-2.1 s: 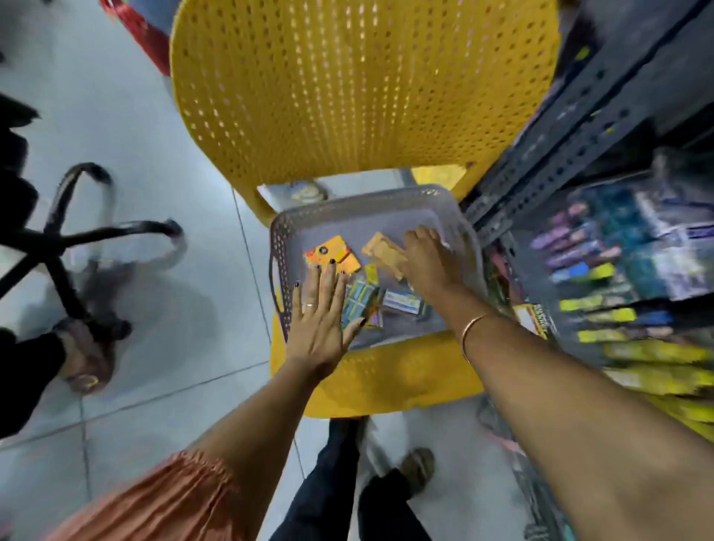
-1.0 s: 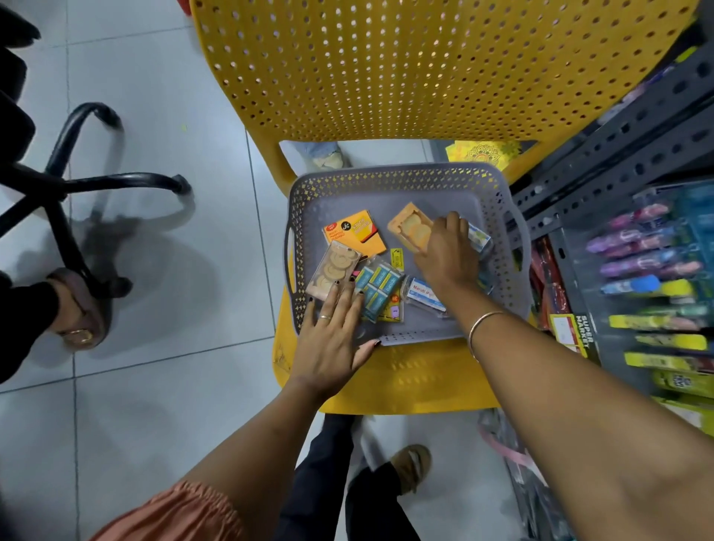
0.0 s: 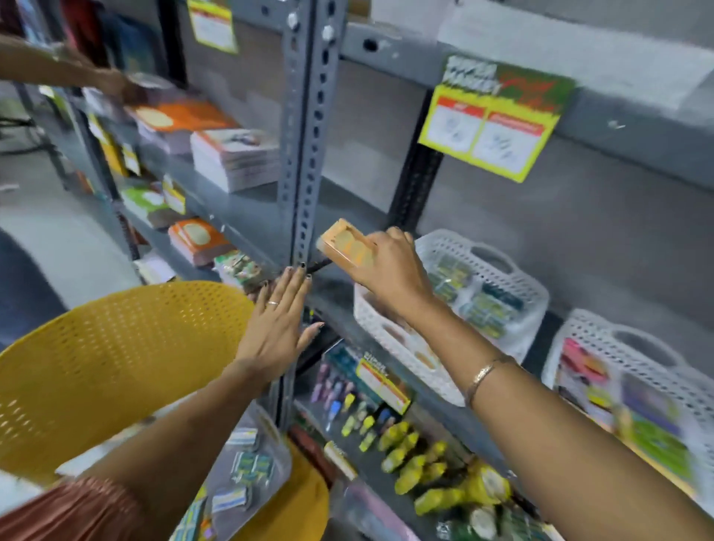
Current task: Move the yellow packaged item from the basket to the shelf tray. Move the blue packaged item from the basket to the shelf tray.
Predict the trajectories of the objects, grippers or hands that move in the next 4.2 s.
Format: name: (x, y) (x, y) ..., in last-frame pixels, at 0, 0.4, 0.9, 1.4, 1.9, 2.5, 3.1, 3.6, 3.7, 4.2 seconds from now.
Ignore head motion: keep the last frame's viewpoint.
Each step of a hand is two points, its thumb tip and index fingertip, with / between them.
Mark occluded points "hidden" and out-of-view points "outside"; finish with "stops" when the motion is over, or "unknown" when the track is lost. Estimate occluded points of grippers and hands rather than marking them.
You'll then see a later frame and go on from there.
yellow pack of round pieces: (348, 249) (422, 297) (400, 304) (397, 303) stops
small blue-and-white labelled case: (231, 499) (231, 499) (231, 499) (231, 499) (231, 499) (226, 499) (226, 463) (272, 344) (301, 315) (590, 354)
left hand: (329, 312)/(310, 281) (402, 329)/(390, 277) (400, 328)/(385, 278) (394, 327)/(377, 272) (202, 418)/(171, 390) outside/(162, 529) (191, 530)/(165, 505) (233, 385)/(210, 353) (256, 360)/(233, 324) (543, 430)/(498, 357)
right hand: (358, 268)/(375, 251) (417, 312)/(439, 300) (399, 320)/(411, 301) (398, 318)/(408, 296) (235, 332)/(234, 305) (233, 509)/(232, 478) (238, 468)/(234, 445) (285, 354)/(286, 331) (312, 332)/(316, 306) (611, 388)/(635, 359)

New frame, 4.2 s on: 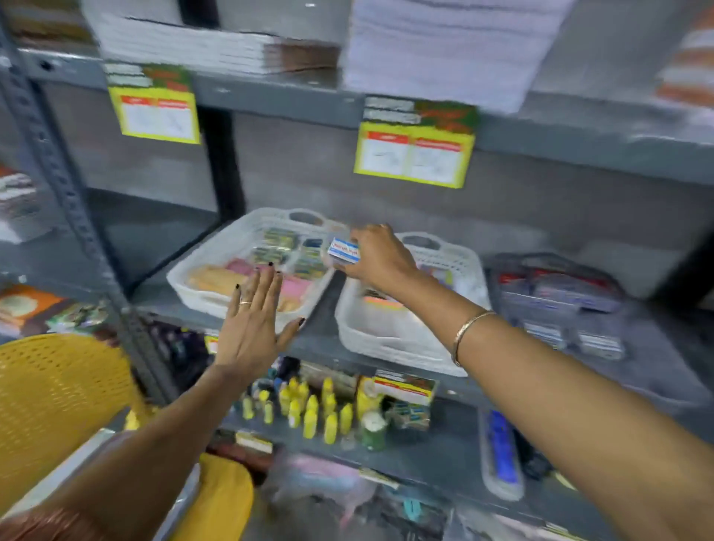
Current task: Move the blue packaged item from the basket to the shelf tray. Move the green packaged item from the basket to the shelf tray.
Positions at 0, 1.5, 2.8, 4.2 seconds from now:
small blue-and-white labelled case: (343, 251) (567, 363) hidden hidden
green striped eraser pack: (177, 486) (177, 486) (177, 486) (138, 456)
left hand: (321, 312)/(295, 280) (587, 373)/(563, 325) (115, 486)/(85, 477) (117, 523)/(85, 526)
right hand: (354, 266)/(369, 243) (584, 379)/(566, 351) (129, 432)/(131, 410) (145, 468)/(150, 438)

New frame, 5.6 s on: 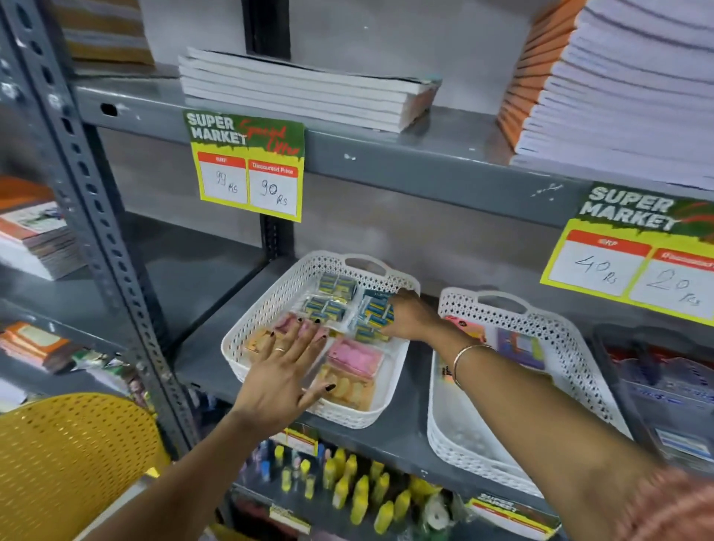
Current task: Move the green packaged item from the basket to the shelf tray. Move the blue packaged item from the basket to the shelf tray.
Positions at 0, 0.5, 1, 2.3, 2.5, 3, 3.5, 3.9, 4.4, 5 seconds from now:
green striped eraser pack: (377, 309) (367, 319) (361, 317) hidden hidden hidden hidden (381, 326) stops
small blue-and-white labelled case: hidden hidden hidden outside outside (109, 498) (272, 362) outside outside outside
left hand: (331, 371)/(318, 334) (329, 363)/(316, 342) (331, 372)/(318, 335) outside outside outside (250, 452)/(229, 405) (656, 511)/(587, 439) outside outside
right hand: (376, 334)/(392, 321) (369, 337)/(380, 324) (354, 326)/(363, 304) outside outside/(165, 538) (139, 493)/(150, 458) (280, 367)/(298, 344) (635, 384)/(645, 363) outside outside

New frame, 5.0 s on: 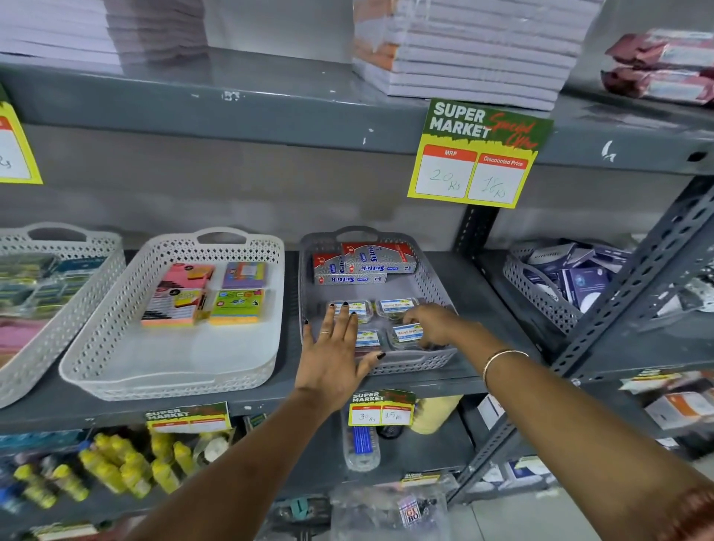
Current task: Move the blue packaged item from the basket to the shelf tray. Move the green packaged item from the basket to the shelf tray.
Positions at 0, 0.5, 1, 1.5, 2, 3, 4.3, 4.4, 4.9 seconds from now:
small blue-and-white labelled case: (407, 332) (408, 334) (392, 336) stops
left hand: (376, 348)/(354, 308) (378, 349)/(355, 304) (242, 324)/(212, 288) outside outside outside outside outside outside
right hand: (423, 343)/(405, 321) (424, 346)/(407, 320) (270, 269)/(268, 252) outside outside outside (0, 283)/(40, 264) outside/(40, 269) outside/(5, 293)

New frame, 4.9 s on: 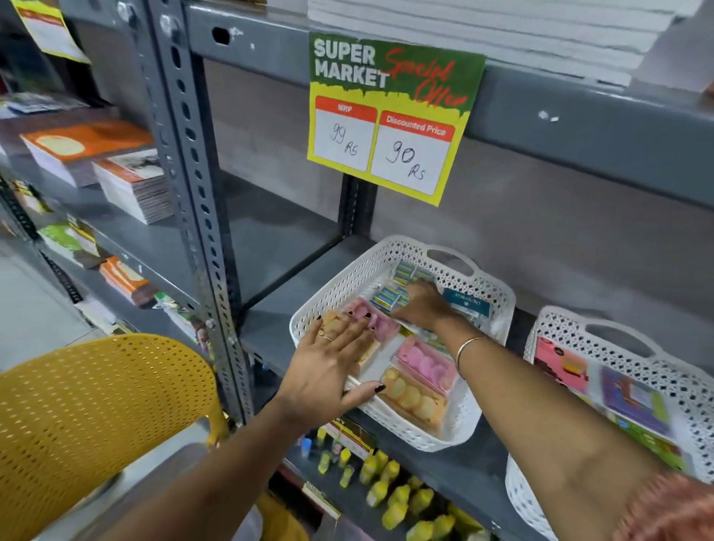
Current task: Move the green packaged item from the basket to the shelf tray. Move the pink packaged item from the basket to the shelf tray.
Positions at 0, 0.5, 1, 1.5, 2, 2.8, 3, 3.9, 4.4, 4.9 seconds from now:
pink and yellow sticky-note pack: hidden hidden hidden outside outside (266, 291) (447, 295) (565, 479) (563, 480) (574, 484)
left hand: (385, 373)/(369, 330) (383, 377)/(367, 312) outside outside outside (222, 421)/(200, 377) (351, 397)/(329, 341) outside/(570, 437) outside/(574, 435) outside/(580, 431)
right hand: (391, 314)/(403, 303) (373, 273)/(381, 260) (127, 409)/(128, 400) outside outside (261, 335)/(286, 284) (439, 334)/(458, 297) (574, 514)/(582, 455) (568, 510)/(571, 446) (580, 512)/(588, 435)

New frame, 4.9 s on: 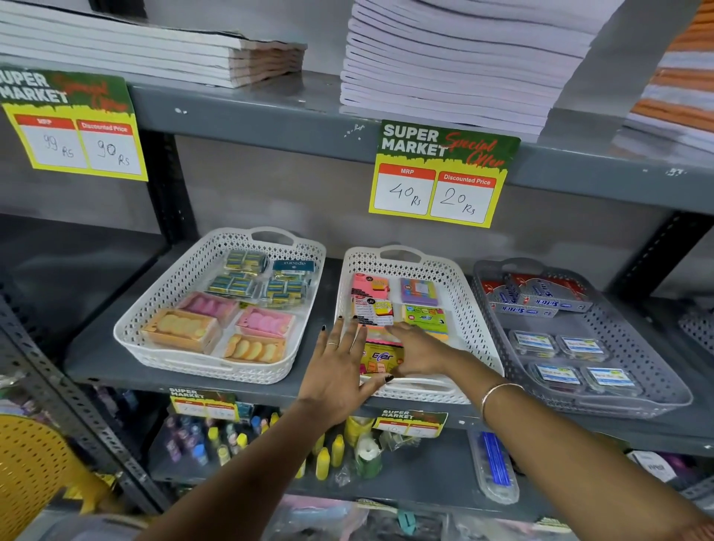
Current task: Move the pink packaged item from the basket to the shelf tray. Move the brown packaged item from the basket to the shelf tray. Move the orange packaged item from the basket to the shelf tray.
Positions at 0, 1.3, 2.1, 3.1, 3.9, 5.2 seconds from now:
pink and yellow sticky-note pack: (382, 356) hidden hidden (359, 355) (359, 355) hidden
brown pack of round pieces: hidden outside outside (209, 255) (239, 335) hidden
left hand: (389, 367)/(364, 317) outside outside (182, 336)/(146, 295) (219, 335)/(194, 294) outside
right hand: (387, 371)/(387, 323) outside outside (220, 273)/(238, 254) (244, 354)/(262, 311) outside

